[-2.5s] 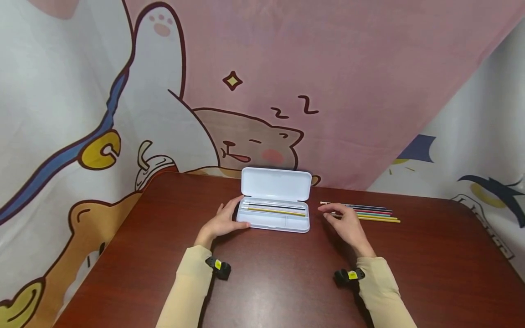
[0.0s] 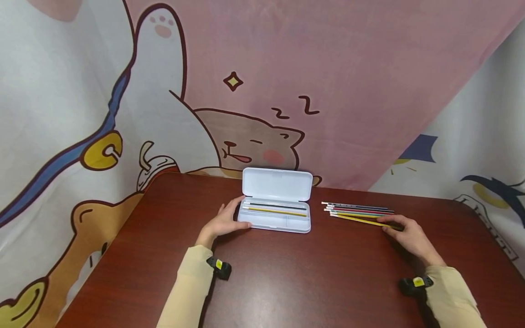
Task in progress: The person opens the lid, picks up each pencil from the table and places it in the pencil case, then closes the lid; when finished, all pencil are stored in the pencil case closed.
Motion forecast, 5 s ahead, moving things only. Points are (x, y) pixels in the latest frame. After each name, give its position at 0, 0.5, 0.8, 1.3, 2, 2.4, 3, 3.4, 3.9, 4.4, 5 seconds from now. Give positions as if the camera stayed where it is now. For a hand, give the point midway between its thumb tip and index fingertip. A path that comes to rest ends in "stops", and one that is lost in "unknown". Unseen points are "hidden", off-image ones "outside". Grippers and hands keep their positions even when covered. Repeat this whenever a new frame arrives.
yellow pencil: (364, 221) (363, 223) (363, 223) (357, 225) (347, 220) (335, 218) (311, 214) (296, 212) (281, 208) (275, 207) (276, 206)
right hand: (388, 223) (386, 225) (385, 226) (382, 231) (372, 226) (360, 224) (335, 219) (319, 216) (303, 210) (294, 209) (305, 209)

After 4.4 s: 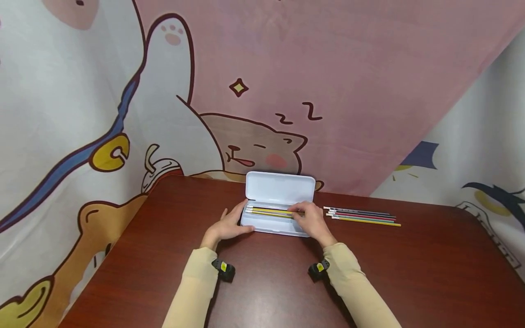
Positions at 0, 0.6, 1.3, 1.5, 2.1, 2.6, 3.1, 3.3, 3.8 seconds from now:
right hand: (296, 214) (307, 213) (341, 218) (352, 220) (377, 223) (386, 225) (394, 222) (394, 223) (392, 227)

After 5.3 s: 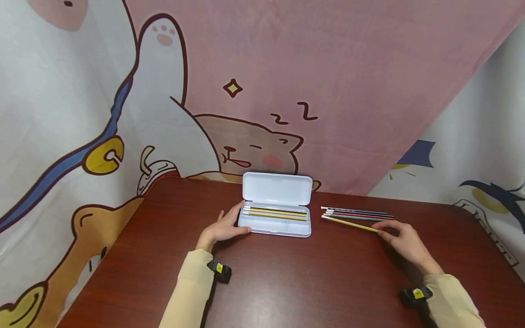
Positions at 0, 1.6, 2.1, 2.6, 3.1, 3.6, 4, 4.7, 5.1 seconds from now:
yellow pencil: (356, 226) (307, 215) (285, 213) (276, 213) stops
right hand: (382, 230) (333, 220) (312, 217) (298, 216) (297, 216) (314, 215) (338, 215) (374, 217) (380, 217)

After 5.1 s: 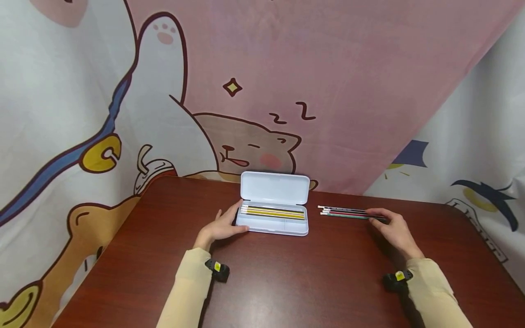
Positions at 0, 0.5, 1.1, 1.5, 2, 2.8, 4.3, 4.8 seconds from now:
green pencil: (355, 217) (355, 217) (352, 222) (352, 223) (351, 228) (349, 231) (300, 218) (282, 216)
right hand: (376, 215) (380, 217) (378, 227) (379, 228) (379, 232) (377, 236) (328, 223) (311, 219)

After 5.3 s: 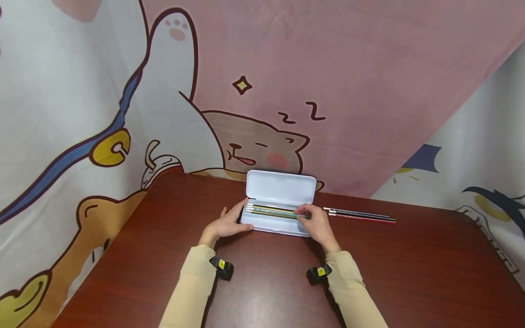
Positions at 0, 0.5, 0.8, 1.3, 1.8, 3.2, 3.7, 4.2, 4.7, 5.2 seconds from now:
red pencil: (363, 219) (363, 219) (363, 219) (363, 219) (363, 219) (363, 219) (363, 219) (361, 222) (358, 222) (351, 222)
right hand: (303, 216) (303, 214) (311, 213) (330, 215) (359, 217) (396, 220) (393, 225) (392, 228) (389, 231) (382, 231)

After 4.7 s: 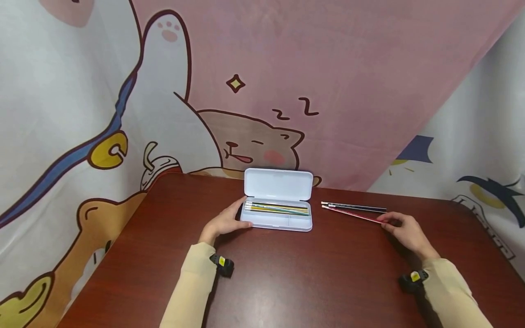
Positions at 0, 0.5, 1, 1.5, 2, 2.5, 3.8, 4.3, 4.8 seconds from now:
red pencil: (355, 215) (348, 215) (334, 214) (317, 213) (300, 211) (282, 210) (277, 208) stops
right hand: (387, 223) (379, 223) (364, 221) (348, 220) (331, 217) (316, 216) (306, 213) (322, 214) (340, 216)

